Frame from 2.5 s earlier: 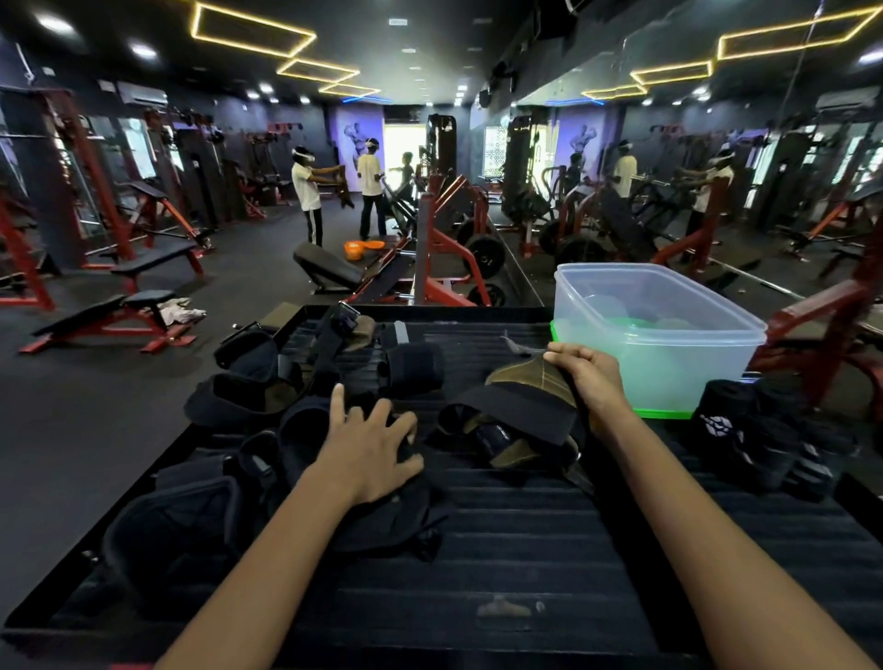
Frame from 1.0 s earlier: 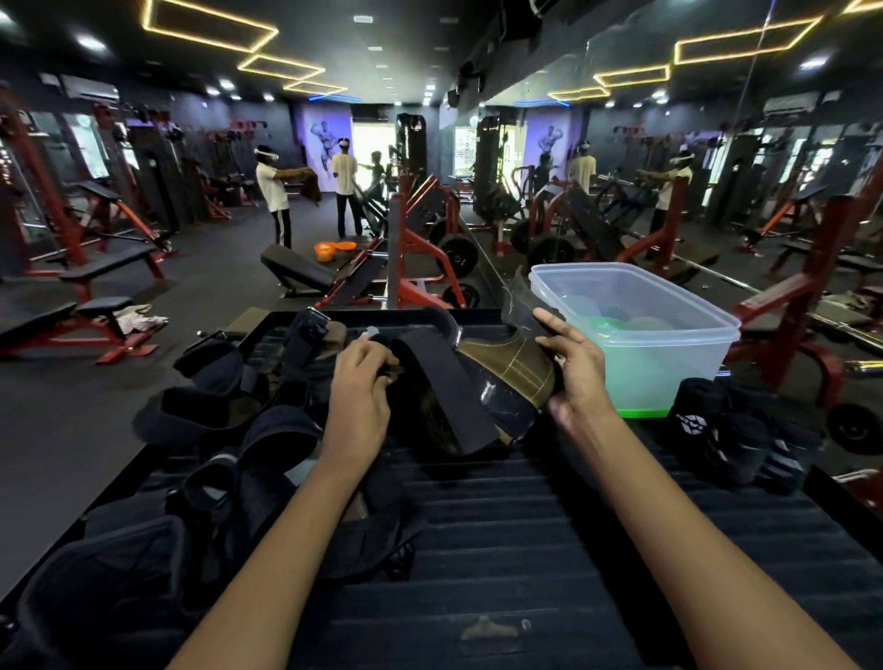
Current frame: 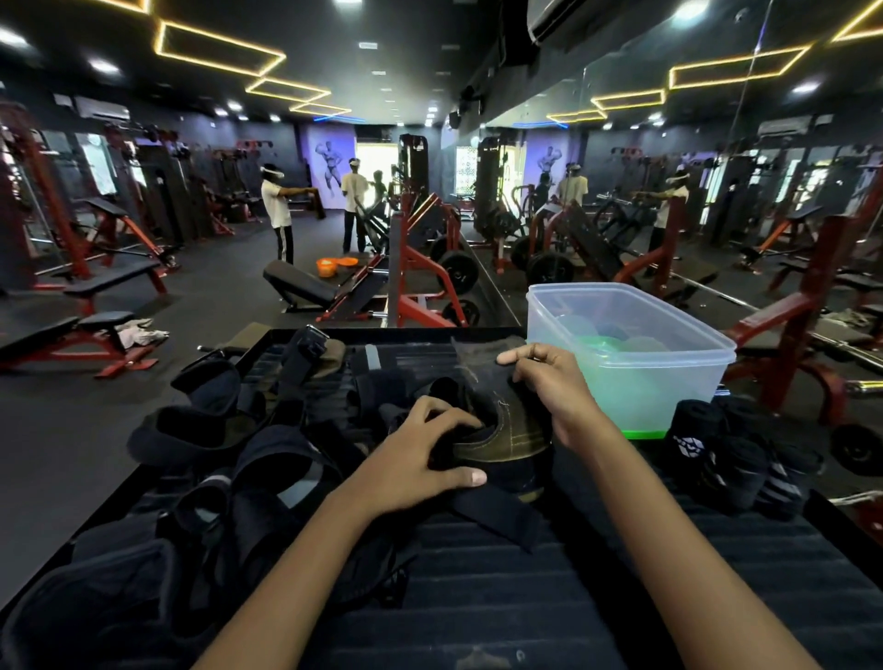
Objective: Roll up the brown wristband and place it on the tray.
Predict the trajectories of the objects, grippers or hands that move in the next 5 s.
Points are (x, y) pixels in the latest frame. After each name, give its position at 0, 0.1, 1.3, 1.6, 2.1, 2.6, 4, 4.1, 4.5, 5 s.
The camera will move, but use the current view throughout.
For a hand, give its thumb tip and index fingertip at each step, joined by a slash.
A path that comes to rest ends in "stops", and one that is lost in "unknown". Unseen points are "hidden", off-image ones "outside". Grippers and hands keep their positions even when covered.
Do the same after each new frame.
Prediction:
brown wristband with black strap: (499, 421) (504, 441) (492, 444) (490, 436) (495, 433) (477, 445) (475, 453) (473, 452) (471, 452) (479, 444)
left hand: (489, 479)/(486, 434) (491, 481)/(488, 453) (467, 433)/(444, 408) (425, 390)/(422, 390) (392, 372)/(393, 381) (436, 403)/(442, 400) (460, 435)/(463, 419) (462, 438)/(464, 415) (432, 434)/(453, 414) (453, 418)/(454, 385)
right hand: (512, 375)/(498, 371) (499, 392)/(496, 398) (527, 414)/(535, 402) (533, 393)/(547, 390) (559, 396)/(577, 389) (511, 389)/(499, 408) (485, 406)/(467, 407) (483, 405)/(467, 409) (482, 408)/(479, 425) (516, 378)/(492, 357)

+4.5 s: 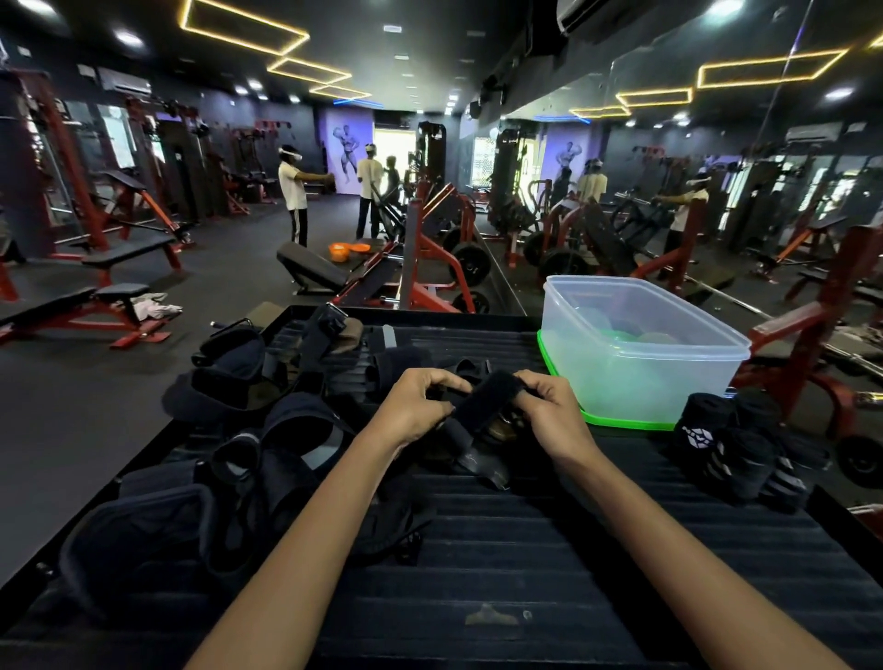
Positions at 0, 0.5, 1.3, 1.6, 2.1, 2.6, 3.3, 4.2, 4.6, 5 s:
brown wristband with black strap: (487, 428) (496, 420) (493, 433) (498, 437) (503, 435) (505, 440) (505, 438) (495, 426) (471, 413) (469, 413)
left hand: (449, 410)/(471, 392) (473, 393)/(474, 363) (484, 412)/(486, 412) (488, 409)/(492, 410) (488, 409)/(480, 404) (486, 409)/(468, 417) (497, 403)/(487, 404) (483, 388)/(484, 389) (428, 376)/(458, 363) (428, 375)/(453, 357)
right hand: (499, 387)/(497, 402) (535, 359)/(513, 338) (505, 384)/(510, 381) (520, 416)/(507, 383) (513, 391)/(505, 372) (497, 396)/(494, 381) (514, 393)/(511, 381) (546, 353)/(535, 359) (537, 351)/(526, 342) (530, 404)/(503, 398)

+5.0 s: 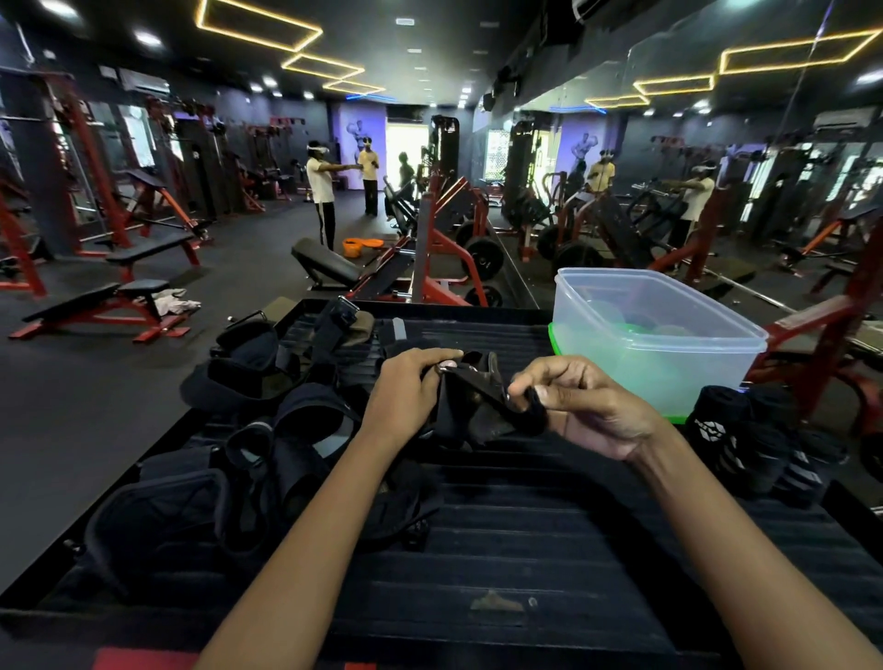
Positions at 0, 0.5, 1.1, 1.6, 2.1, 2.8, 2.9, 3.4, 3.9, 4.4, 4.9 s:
brown wristband with black strap: (476, 403) (468, 401) (472, 396) (499, 395) (488, 389) (472, 325) (471, 328) (465, 360) (491, 381) (494, 388) (496, 380)
left hand: (437, 366)/(461, 349) (424, 370)/(454, 351) (426, 380)/(434, 397) (458, 409)/(478, 436) (470, 404)/(499, 440) (486, 378)/(507, 382) (489, 386)/(501, 377) (485, 358)/(474, 343) (492, 400)/(482, 365) (506, 425)/(479, 369) (508, 394)/(466, 350)
right hand: (535, 394)/(509, 388) (497, 434)/(478, 432) (505, 404)/(487, 408) (521, 356)/(508, 351) (501, 369)/(483, 363) (494, 382)/(508, 340) (503, 382)/(512, 343) (510, 390)/(499, 363) (493, 394)/(507, 357) (496, 407)/(501, 370) (501, 416)/(509, 358)

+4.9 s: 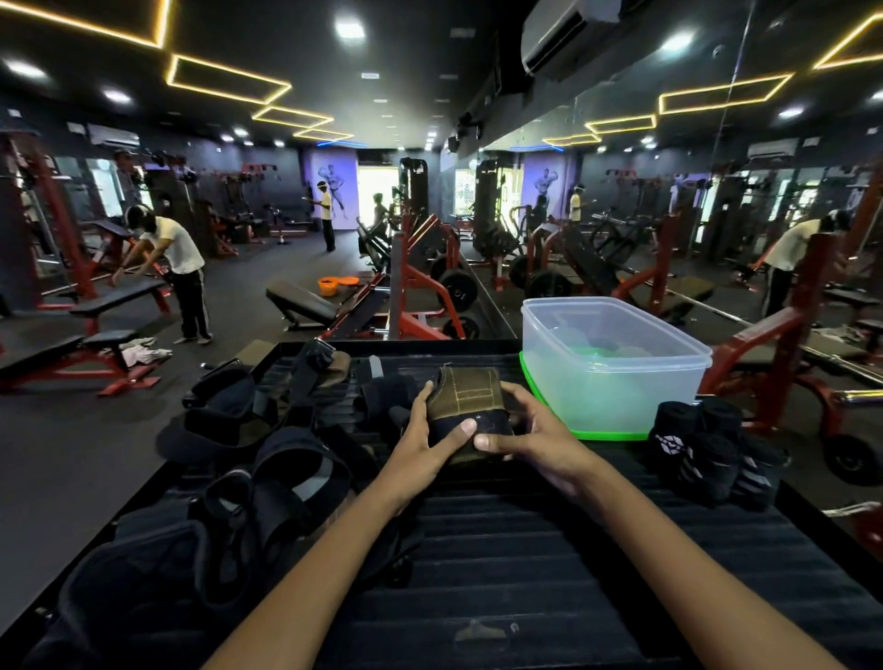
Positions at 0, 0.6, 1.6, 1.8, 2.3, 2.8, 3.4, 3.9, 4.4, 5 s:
brown wristband with black strap: (468, 410) (501, 362) (744, 499) (806, 513) (808, 513) (795, 511) stops
brown wristband with black strap: hidden (448, 424) (448, 424) (448, 424) (448, 424) (448, 424) (443, 421) (450, 423) (459, 437) (460, 443)
left hand: (479, 422)/(439, 383) (465, 455)/(448, 406) (602, 479)/(591, 458) (573, 493)/(568, 468) (574, 499)/(573, 474) (551, 467)/(552, 450) (414, 419)/(401, 389) (399, 365)/(400, 373) (411, 355)/(425, 397) (451, 403)/(447, 420)
right hand: (475, 445)/(480, 388) (513, 381)/(522, 364) (740, 541)/(763, 512) (800, 543)/(844, 520) (811, 544)/(872, 520) (776, 477)/(808, 441) (464, 424)/(474, 399) (482, 416)/(477, 388) (473, 400)/(471, 403) (478, 414)/(474, 392)

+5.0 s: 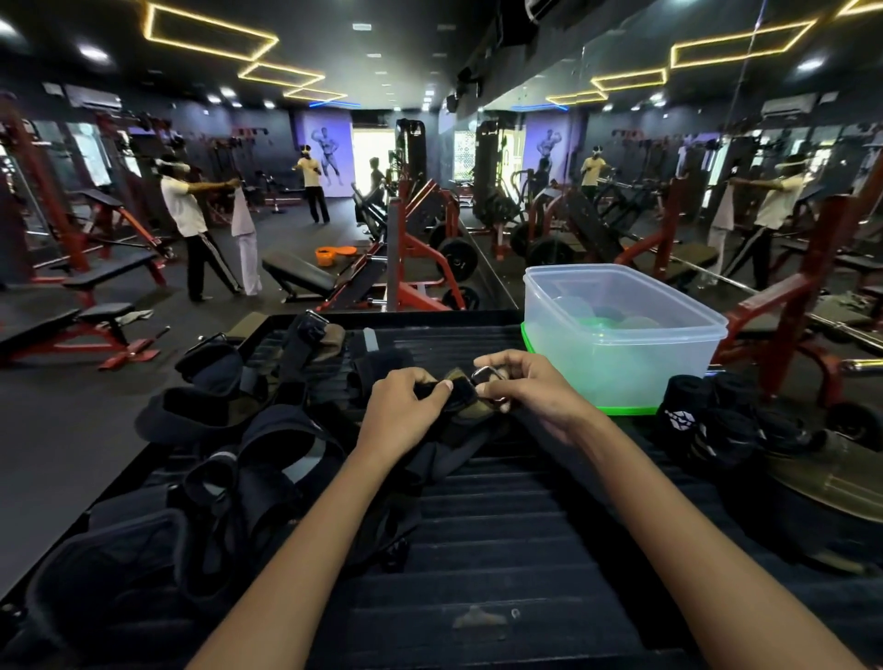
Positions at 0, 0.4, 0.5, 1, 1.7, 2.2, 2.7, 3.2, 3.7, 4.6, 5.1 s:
brown wristband with black strap: (458, 421) (454, 422) (460, 423) (470, 415) (473, 413) (474, 403) (456, 418) (450, 414) (467, 420) (456, 420) (444, 397)
left hand: (448, 380)/(444, 397) (446, 370)/(440, 391) (450, 373)/(445, 392) (441, 358)/(437, 389) (444, 409)/(446, 376) (429, 389)/(436, 393) (422, 397)/(435, 392) (431, 386)/(438, 389) (425, 377)/(431, 382) (434, 422)/(410, 395) (414, 405)/(404, 371)
right hand: (477, 390)/(473, 367) (483, 371)/(467, 358) (472, 377)/(466, 362) (522, 383)/(507, 384) (493, 384)/(508, 352) (500, 382)/(534, 285) (475, 413)/(463, 393) (467, 411)/(459, 414) (517, 380)/(502, 380) (512, 420)/(498, 385) (496, 356)/(505, 349)

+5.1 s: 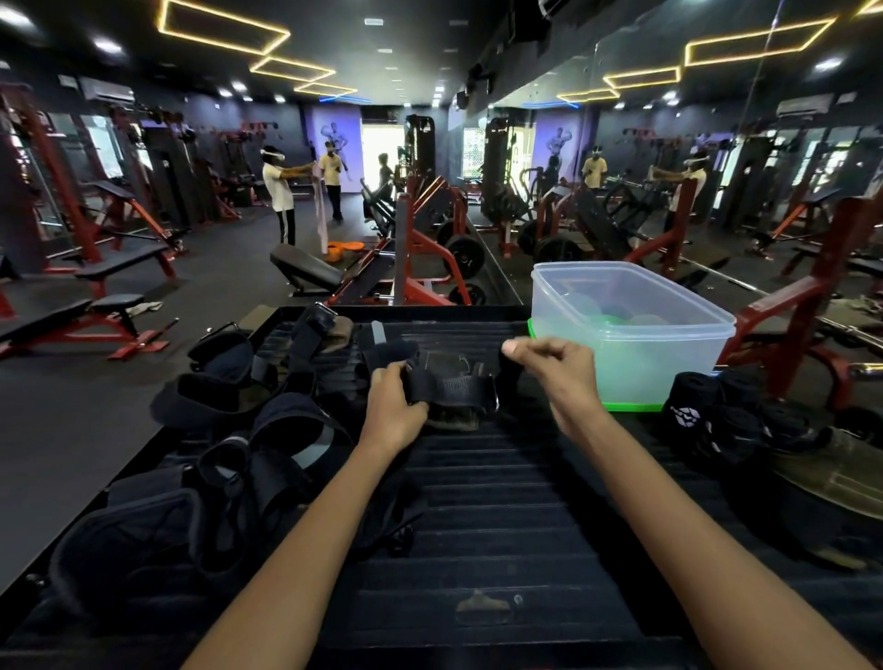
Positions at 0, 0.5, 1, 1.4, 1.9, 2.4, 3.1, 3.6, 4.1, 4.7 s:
brown wristband with black strap: (451, 390) (451, 385) (444, 372) (446, 369) (447, 377) (464, 384) (465, 381) (466, 382) (460, 381) (470, 376)
left hand: (420, 397)/(412, 363) (432, 405)/(421, 365) (410, 397)/(419, 375) (415, 393)/(420, 375) (418, 400)/(421, 380) (460, 428)/(442, 340) (461, 427)/(449, 359) (464, 427)/(453, 361) (485, 429)/(447, 375) (489, 411)/(455, 345)
right hand: (503, 350)/(512, 343) (496, 402)/(501, 400) (511, 383)/(506, 384) (482, 386)/(527, 397) (485, 401)/(493, 399) (504, 386)/(508, 380) (496, 380)/(506, 380) (500, 389)/(509, 380) (501, 383)/(497, 374) (499, 389)/(495, 383)

